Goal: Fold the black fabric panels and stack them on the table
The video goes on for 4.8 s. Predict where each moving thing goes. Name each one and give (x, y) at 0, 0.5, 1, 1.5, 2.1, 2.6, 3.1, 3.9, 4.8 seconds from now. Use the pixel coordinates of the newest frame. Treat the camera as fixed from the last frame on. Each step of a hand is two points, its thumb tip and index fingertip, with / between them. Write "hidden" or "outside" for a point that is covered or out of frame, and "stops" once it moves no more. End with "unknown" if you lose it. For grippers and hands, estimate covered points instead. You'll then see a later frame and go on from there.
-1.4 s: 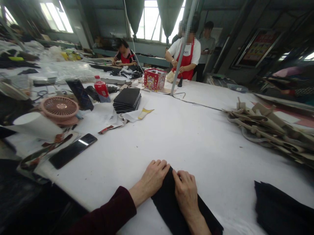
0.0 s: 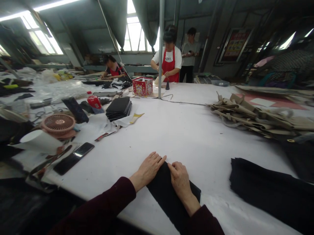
black fabric panel: (168, 191) (168, 192) (169, 194) (170, 195) (171, 196) (172, 197) (174, 198) (174, 199) (176, 195)
left hand: (158, 166)/(166, 157) (159, 167)/(166, 160) (161, 170)/(169, 163) (164, 173)/(173, 167) (167, 177)/(178, 172) (171, 181)/(183, 176) (176, 185)/(188, 181) (181, 190)/(194, 187) (174, 185)/(182, 176)
right hand: (172, 168)/(167, 165) (173, 170)/(168, 167) (176, 174)/(171, 169) (181, 179)/(176, 174) (189, 186)/(183, 182) (194, 190)/(188, 184) (197, 194)/(191, 188) (206, 203)/(198, 197) (202, 203)/(193, 188)

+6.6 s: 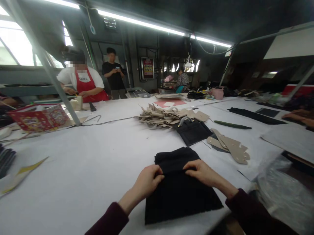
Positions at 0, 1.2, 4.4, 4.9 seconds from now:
black fabric panel: (181, 191) (177, 170) hidden hidden
stack of black fabric panels: (177, 162) (178, 172) hidden hidden
left hand: (161, 177)/(161, 178) (179, 159)/(171, 153) unknown
right hand: (187, 173)/(183, 172) (190, 163)/(190, 153) unknown

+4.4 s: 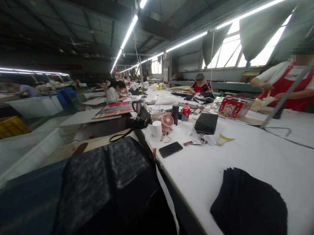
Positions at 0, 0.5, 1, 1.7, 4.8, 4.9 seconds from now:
stack of black fabric panels: (250, 206) (250, 206) (257, 220) (263, 226) hidden hidden

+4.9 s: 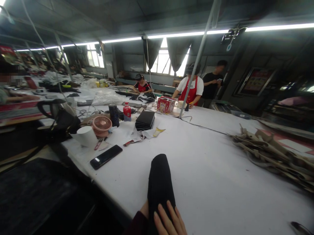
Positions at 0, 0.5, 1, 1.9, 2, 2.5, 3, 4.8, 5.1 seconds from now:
stack of black fabric panels: hidden (164, 186) (177, 199) (193, 210) (194, 209) (193, 209) (194, 207) hidden (159, 186)
patterned brown and white strap: (301, 228) (301, 228) (301, 228) (301, 228) (301, 228) (301, 228) (301, 228) outside (225, 205)

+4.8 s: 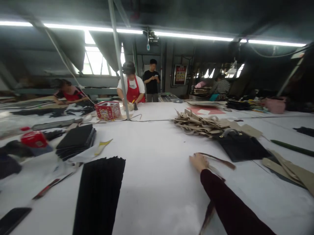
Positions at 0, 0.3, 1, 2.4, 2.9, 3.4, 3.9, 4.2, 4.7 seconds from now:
stack of black fabric panels: hidden (82, 233) (120, 224) (124, 225) (137, 225) (135, 230) (133, 233) (133, 227) (132, 226)
patterned brown and white strap: (217, 171) (161, 190) (147, 204) (140, 216) (122, 208) (114, 206) (113, 206) (108, 207) (119, 209)
right hand: (189, 157)/(190, 157) (131, 204)/(124, 206) (148, 206)/(150, 207) (148, 191)/(151, 183) (124, 206)/(121, 202) (119, 209)/(114, 207) (116, 211)/(112, 209) (113, 228)/(112, 225) (113, 225)/(113, 234)

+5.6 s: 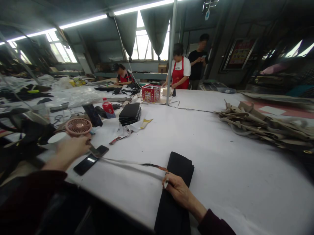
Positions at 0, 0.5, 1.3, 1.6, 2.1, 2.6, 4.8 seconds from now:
patterned brown and white strap: (142, 164) (133, 162) (132, 169) (131, 171) (131, 167) (130, 175) hidden
right hand: (165, 182)/(164, 189) (165, 180)/(162, 185) (168, 184)/(166, 189) (169, 184)/(165, 184) (167, 178)/(164, 178) (167, 180)/(162, 181) unknown

